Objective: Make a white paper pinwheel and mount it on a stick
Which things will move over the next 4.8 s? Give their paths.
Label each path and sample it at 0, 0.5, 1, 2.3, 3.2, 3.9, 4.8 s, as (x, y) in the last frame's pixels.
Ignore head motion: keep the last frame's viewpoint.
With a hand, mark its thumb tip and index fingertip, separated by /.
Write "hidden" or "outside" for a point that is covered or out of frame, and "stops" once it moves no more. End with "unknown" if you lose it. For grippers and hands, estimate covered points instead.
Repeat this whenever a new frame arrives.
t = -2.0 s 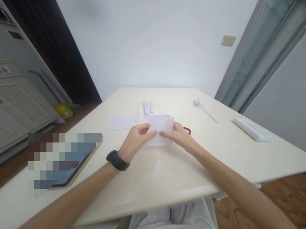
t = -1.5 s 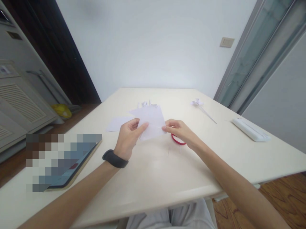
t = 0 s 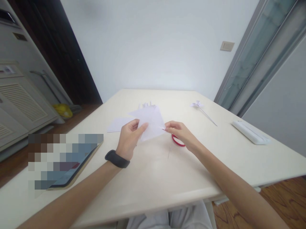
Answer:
white paper square folded into a pinwheel: (150, 123) (157, 132) (160, 136) (156, 137) (155, 136) (155, 133) (160, 136)
left hand: (149, 124)/(149, 124) (157, 131)/(157, 132) (159, 135)/(159, 137) (157, 134)/(154, 139) (158, 133)/(155, 139) (156, 129)/(158, 134) (162, 134)/(161, 138)
right hand: (168, 129)/(165, 132) (173, 120)/(169, 123) (168, 125)/(170, 127) (160, 136)/(159, 135) (161, 133)/(160, 134) (168, 133)/(156, 131) (163, 132)/(163, 131)

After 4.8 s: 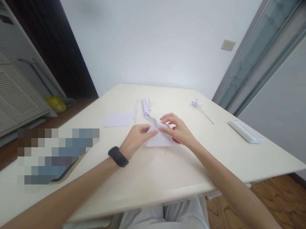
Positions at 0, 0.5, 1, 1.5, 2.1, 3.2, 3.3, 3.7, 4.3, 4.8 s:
left hand: (160, 130)/(160, 135) (161, 132)/(162, 130) (160, 132)/(161, 132) (159, 130)/(161, 131) (158, 130)/(161, 128) (157, 129)/(159, 129) (157, 129)/(159, 129) (157, 129)/(158, 131) (157, 128)/(160, 129) (158, 129)/(161, 129)

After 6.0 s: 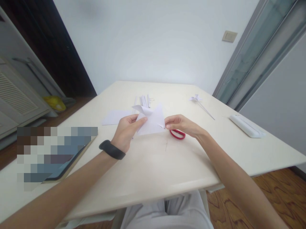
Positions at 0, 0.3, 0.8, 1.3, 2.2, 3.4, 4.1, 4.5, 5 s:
white paper square folded into a pinwheel: (151, 120) (152, 120) (151, 120) (151, 120) (151, 122) (153, 123) (155, 125) stops
left hand: (148, 118)/(150, 118) (149, 120)/(151, 119) (149, 119)/(152, 119) (149, 119)/(151, 119) (151, 120)/(152, 121) (152, 121)/(154, 120) (156, 124)/(156, 124) (157, 127)/(157, 125) (157, 126)/(159, 124)
right hand: (167, 129)/(163, 129) (167, 131)/(163, 129) (166, 127)/(170, 132) (166, 130)/(168, 130) (165, 124)/(166, 128) (166, 129)/(160, 117) (161, 124)/(159, 120) (159, 125)/(158, 123) (159, 125)/(159, 124)

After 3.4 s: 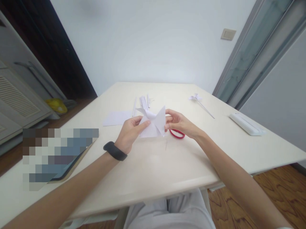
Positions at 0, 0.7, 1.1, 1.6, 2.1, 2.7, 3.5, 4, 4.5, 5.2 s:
left hand: (152, 121)/(153, 120) (155, 124)/(156, 124) (157, 127)/(157, 125) (157, 126)/(158, 124) (157, 127)/(158, 126) (157, 127)/(158, 125) (156, 125)/(157, 122) (152, 123)/(149, 128) (151, 123)/(149, 126) (150, 121)/(149, 125)
right hand: (165, 129)/(159, 117) (160, 124)/(159, 120) (159, 125)/(158, 123) (158, 125)/(159, 124) (157, 126)/(157, 123) (158, 125)/(159, 121) (159, 124)/(160, 117) (146, 142)/(148, 136) (144, 141)/(147, 135) (148, 137)/(146, 136)

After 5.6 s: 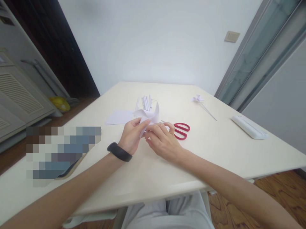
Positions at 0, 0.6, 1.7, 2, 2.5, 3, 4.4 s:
white paper square folded into a pinwheel: (149, 118) (150, 118) (154, 120) (154, 120) (154, 119) (155, 120) (156, 122)
right hand: (151, 136)/(148, 136) (152, 135)/(147, 137) (159, 124)/(159, 125) (158, 124)/(160, 124) (159, 124)/(160, 125) (158, 125)/(161, 128) (159, 124)/(165, 115)

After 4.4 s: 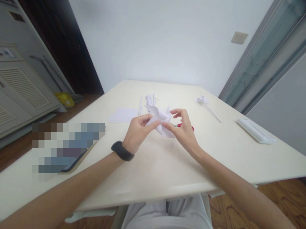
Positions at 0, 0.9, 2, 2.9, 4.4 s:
white paper square folded into a pinwheel: (162, 122) (163, 125) (162, 131) hidden (161, 156)
small metal pin: hidden hidden (158, 101) (163, 141) hidden
left hand: (162, 121)/(162, 124) (164, 125)/(165, 123) (159, 130)/(161, 131) unknown
right hand: (164, 123)/(171, 114) (163, 124)/(161, 126) (157, 102)/(157, 100) (168, 140)/(163, 142) (165, 149)/(160, 149)

